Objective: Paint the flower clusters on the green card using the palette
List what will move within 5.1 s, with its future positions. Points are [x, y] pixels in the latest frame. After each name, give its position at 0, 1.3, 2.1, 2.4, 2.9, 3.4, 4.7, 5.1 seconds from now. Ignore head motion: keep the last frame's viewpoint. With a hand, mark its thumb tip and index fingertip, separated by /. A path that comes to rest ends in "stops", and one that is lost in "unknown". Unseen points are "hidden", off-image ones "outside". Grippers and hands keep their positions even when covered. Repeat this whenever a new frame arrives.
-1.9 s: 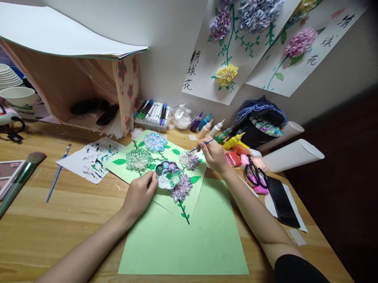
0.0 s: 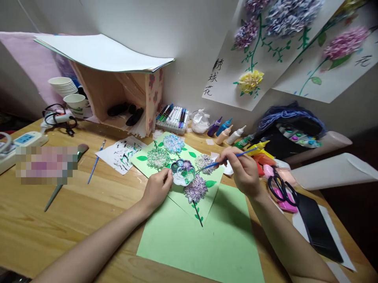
flower-shaped paint palette: [182, 172] [175, 172] [177, 171] [185, 172] [190, 171] [189, 171] [72, 174] [79, 162]
thin blue paintbrush: [224, 160] [216, 183] [216, 165] [250, 157] [249, 162] [251, 166] [111, 185] [106, 183]
left hand: [172, 172]/[171, 184] [167, 169]/[169, 181] [169, 170]/[170, 182] [171, 171]/[170, 183] [171, 171]/[170, 182] [171, 171]/[170, 181] [80, 169]/[77, 166] [87, 162]/[82, 160]
right hand: [228, 155]/[219, 163] [219, 182]/[206, 182] [231, 155]/[220, 163] [260, 151]/[248, 155] [250, 160]/[240, 162] [248, 166]/[237, 165] [119, 189]/[120, 189] [113, 177]/[112, 176]

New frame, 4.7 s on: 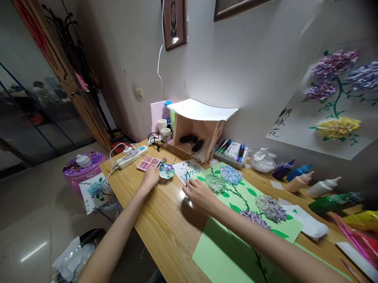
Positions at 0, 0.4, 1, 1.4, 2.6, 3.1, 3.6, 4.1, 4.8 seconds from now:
green card with flower clusters: [243, 200] [243, 200] [243, 200] [243, 200] [239, 189] [257, 157] [266, 177] [253, 191] [247, 176]
flower-shaped paint palette: [167, 171] [169, 165] [177, 165] [182, 165] stops
thin blue paintbrush: [187, 186] [179, 184] [197, 180] stops
left hand: [165, 170]/[162, 168] [167, 167]/[164, 165] [172, 165]/[168, 162] [200, 176]/[195, 186] [207, 187]/[196, 190] [209, 141]/[202, 144] [235, 135]/[229, 137] [258, 150]/[260, 146] [276, 137]/[274, 141]
right hand: [188, 191]/[187, 192] [181, 183]/[180, 182] [234, 188]/[227, 183] [322, 214]/[310, 216] [318, 207]/[308, 208] [350, 191]/[326, 189] outside/[352, 183] [370, 204]/[339, 197] [341, 200]/[326, 196]

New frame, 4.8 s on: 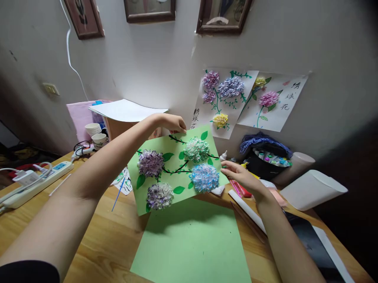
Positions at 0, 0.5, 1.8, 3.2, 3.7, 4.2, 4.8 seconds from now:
green card with flower clusters: [176, 169] [197, 138] [210, 151] [224, 103] [210, 106] [177, 98] [211, 176]
left hand: [185, 134]/[185, 137] [146, 115]/[150, 123] [181, 137]/[173, 144] [200, 89]/[197, 88] [179, 88]/[178, 90] [140, 79]/[142, 83] [130, 178]/[138, 176]
right hand: [220, 169]/[217, 169] [236, 155]/[236, 155] [253, 174]/[252, 174] unknown

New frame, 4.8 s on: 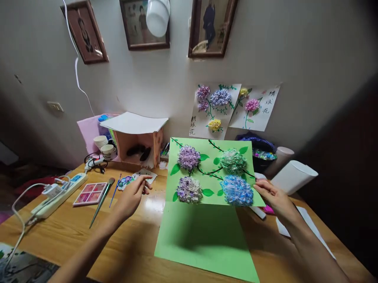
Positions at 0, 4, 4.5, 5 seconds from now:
green card with flower clusters: [211, 173] [193, 188] stops
right hand: [251, 185]/[249, 185] [174, 152]/[174, 151] [171, 155]/[172, 152] [171, 153]/[170, 152]

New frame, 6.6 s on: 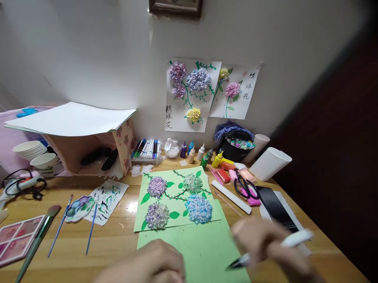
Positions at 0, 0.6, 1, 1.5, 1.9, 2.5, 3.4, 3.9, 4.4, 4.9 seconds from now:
green card with flower clusters: [176, 198] [176, 198] [176, 199] [165, 221] stops
white marker with black tip: [272, 249] [237, 202] [231, 204] [215, 195] [202, 174] [197, 185] [197, 184] stops
left hand: outside [137, 199]/[137, 206] [149, 196]/[138, 205] [130, 215]/[121, 226] [127, 218]/[116, 230] [128, 222]/[117, 235] stops
right hand: [266, 255]/outside [225, 195]/[223, 195] [224, 199]/[220, 199] [207, 191]/[203, 191] [196, 171]/[195, 171] [186, 183]/[189, 184] [187, 180]/[191, 186] [188, 180]/[192, 186] [188, 179]/[193, 186] [190, 177]/[194, 185]

